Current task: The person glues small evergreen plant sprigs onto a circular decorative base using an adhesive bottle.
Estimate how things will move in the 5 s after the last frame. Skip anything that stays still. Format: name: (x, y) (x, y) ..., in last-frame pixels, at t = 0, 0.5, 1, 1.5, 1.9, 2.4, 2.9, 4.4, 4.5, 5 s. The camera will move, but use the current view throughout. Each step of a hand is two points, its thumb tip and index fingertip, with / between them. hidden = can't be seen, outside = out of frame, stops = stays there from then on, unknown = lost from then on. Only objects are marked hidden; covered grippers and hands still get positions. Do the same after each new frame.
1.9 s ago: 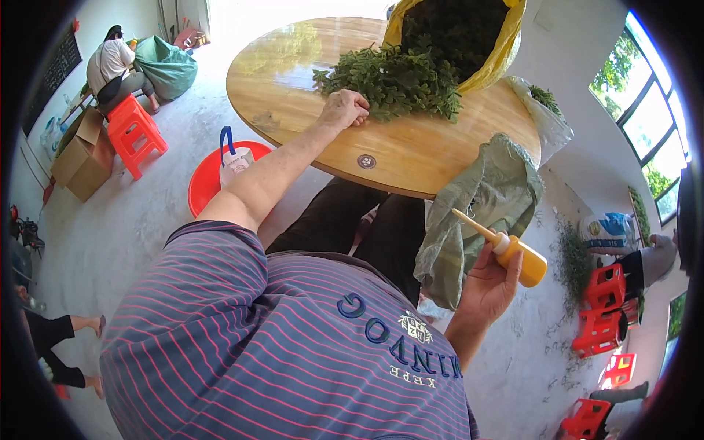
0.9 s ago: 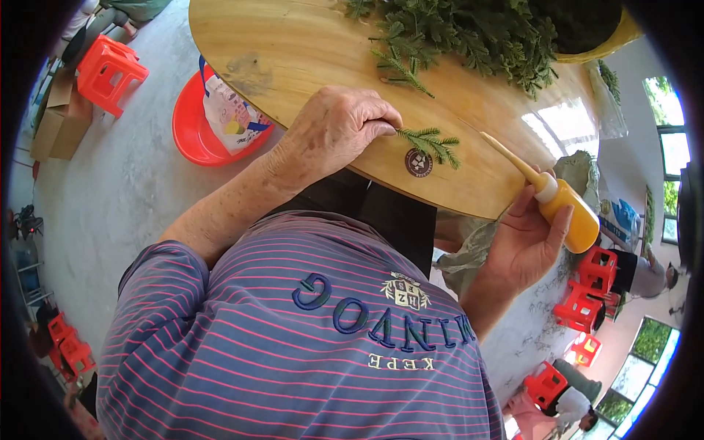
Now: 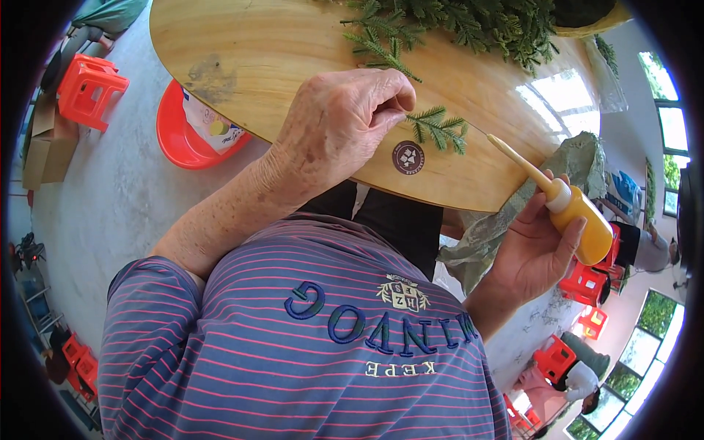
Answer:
yellow glue bottle with long nozzle: (574, 216) (572, 209) (561, 194) (548, 195) (543, 189) (541, 188) (542, 192) (549, 204) (551, 205) (557, 210)
small evergreen sprig: (440, 126) (436, 119) (422, 113) (413, 115) (410, 116) (410, 116) (412, 118) (420, 124) (420, 124) (427, 123)
left hand: (396, 110)/(398, 100) (391, 115)/(394, 107) (382, 109)/(384, 101) (377, 108)/(380, 99) (377, 111)/(379, 100) (377, 111)/(379, 101) (379, 113)/(383, 103) (383, 115)/(387, 108) (384, 115)/(389, 108) (385, 115)/(394, 105)
right hand: (582, 226)/(574, 188) (580, 218)/(571, 185) (567, 205)/(557, 168) (549, 202)/(548, 166) (543, 196)/(542, 160) (539, 194)/(539, 159) (543, 201)/(539, 166) (550, 208)/(551, 176) (551, 209)/(552, 177) (558, 214)/(559, 183)

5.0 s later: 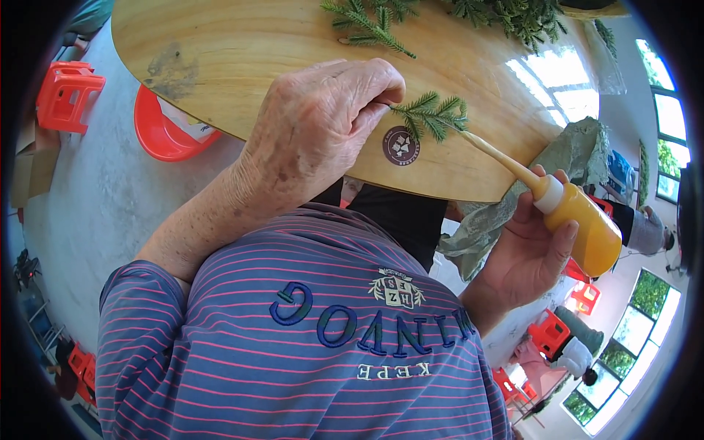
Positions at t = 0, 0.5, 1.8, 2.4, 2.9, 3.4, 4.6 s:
yellow glue bottle with long nozzle: (573, 219) (573, 219) (579, 228) (580, 231) (580, 232) (580, 231) (581, 225)
small evergreen sprig: (431, 114) (434, 117) (442, 121) (449, 125) stops
left hand: (377, 102)/(389, 91) (379, 102)/(391, 92) (383, 105)/(398, 95) (392, 110)/(406, 100) stops
right hand: (575, 227)/(576, 187) (576, 229)/(575, 190) (580, 236)/(579, 200) (580, 236)/(578, 201) (582, 238)/(581, 204) (580, 235)/(580, 202) (582, 231)/(579, 195)

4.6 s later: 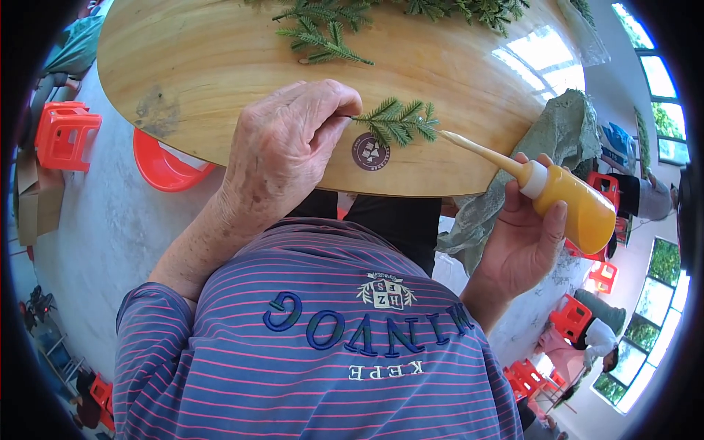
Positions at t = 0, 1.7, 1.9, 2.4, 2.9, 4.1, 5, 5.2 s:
yellow glue bottle with long nozzle: (564, 200) (552, 193) (557, 198) (561, 201) (591, 240) (590, 294) (595, 226) (580, 219)
small evergreen sprig: (397, 121) (376, 119) (377, 120) (388, 121) (433, 136) hidden hidden hidden
small evergreen sprig: (326, 45) (326, 45) (326, 45) (326, 45) (326, 45) (326, 45) (385, 50) (372, 87)
left hand: (339, 117)/(349, 107) (325, 117)/(330, 108) (325, 117)/(332, 107) (331, 118)/(340, 106) (375, 131)/(383, 121) (486, 228)/(490, 220) (357, 41)/(359, 29) (306, 98)/(307, 87)
right hand: (565, 207)/(559, 169) (550, 200)/(546, 157) (554, 206)/(550, 162) (558, 208)/(558, 166) (591, 244)/(593, 211) (590, 300)/(592, 274) (601, 239)/(594, 193) (590, 230)/(582, 187)

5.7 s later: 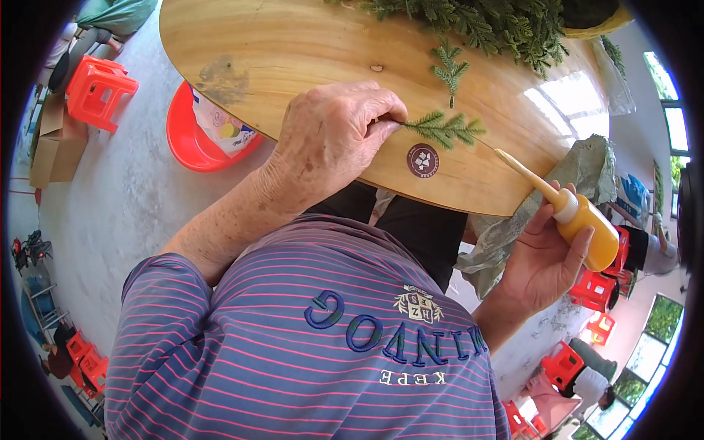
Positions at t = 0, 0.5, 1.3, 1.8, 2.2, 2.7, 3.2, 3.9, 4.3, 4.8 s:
yellow glue bottle with long nozzle: (581, 224) (590, 226) (586, 219) (588, 229) (592, 236) (578, 225) (562, 210) stops
small evergreen sprig: (444, 129) (446, 124) (451, 146) (448, 146) (455, 146) stops
left hand: (391, 121)/(392, 111) (393, 122)/(398, 108) (390, 121)/(395, 113) (396, 124)/(404, 116) (410, 127)/(417, 120) (410, 124)/(414, 115) (401, 124)/(408, 112) (402, 126)/(409, 114) unknown
right hand: (590, 235)/(581, 197) (598, 235)/(590, 199) (595, 229)/(586, 193) (598, 239)/(590, 203) (599, 247)/(592, 211) (581, 236)/(576, 197) (563, 218)/(560, 181) stops

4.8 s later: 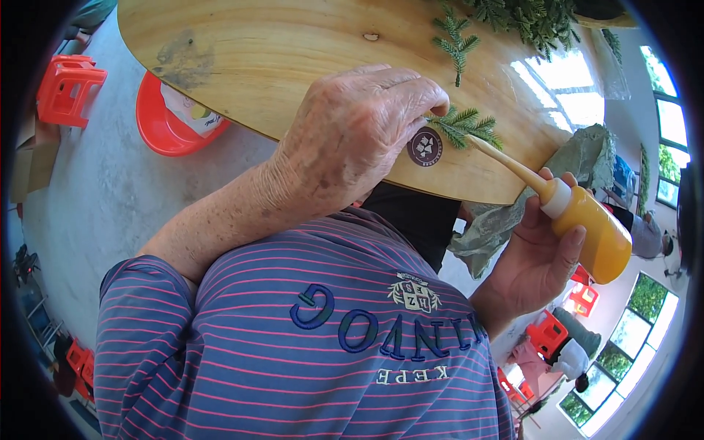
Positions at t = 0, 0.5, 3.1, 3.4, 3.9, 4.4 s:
yellow glue bottle with long nozzle: (584, 225) (586, 229) (597, 256) (596, 253) (598, 256) (599, 259)
small evergreen sprig: (465, 126) (467, 128) (492, 142) stops
left hand: (421, 115)/(433, 104) (420, 115)/(437, 104) (437, 126)/(461, 121) (438, 126)/(463, 121) (445, 132)/(463, 119) (441, 125)/(467, 121)
right hand: (583, 234)/(583, 192) (586, 239)/(585, 196) (596, 258)/(599, 223) (595, 255)/(600, 223) unknown

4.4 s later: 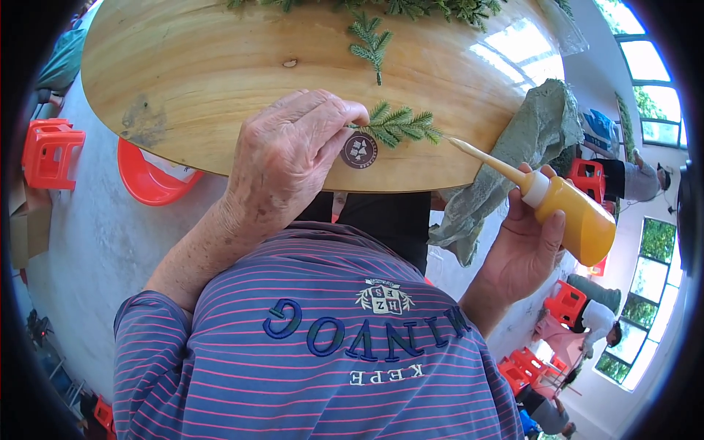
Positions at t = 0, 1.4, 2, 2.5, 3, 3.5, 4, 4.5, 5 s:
yellow glue bottle with long nozzle: (567, 212) (586, 305) (590, 305) (587, 289) (583, 262) (569, 210) (548, 192) (535, 193) (525, 187)
small evergreen sprig: (371, 46) (371, 46) (371, 46) (378, 47) (392, 113) stops
left hand: (343, 126)/(358, 115) (541, 233)/(544, 231) (426, 146)/(404, 130) (401, 99)/(400, 88) (371, 146)/(379, 132) (342, 132)/(344, 121) (326, 129)/(325, 119) (315, 133)/(309, 122) (317, 133)/(311, 121)
right hand: (562, 213)/(565, 179) (590, 304)/(592, 290) (591, 309)/(594, 283) (587, 294)/(590, 266) (584, 269)/(583, 235) (574, 217)/(564, 178) (552, 202)/(543, 157) (534, 204)/(532, 151) (526, 201)/(518, 150)

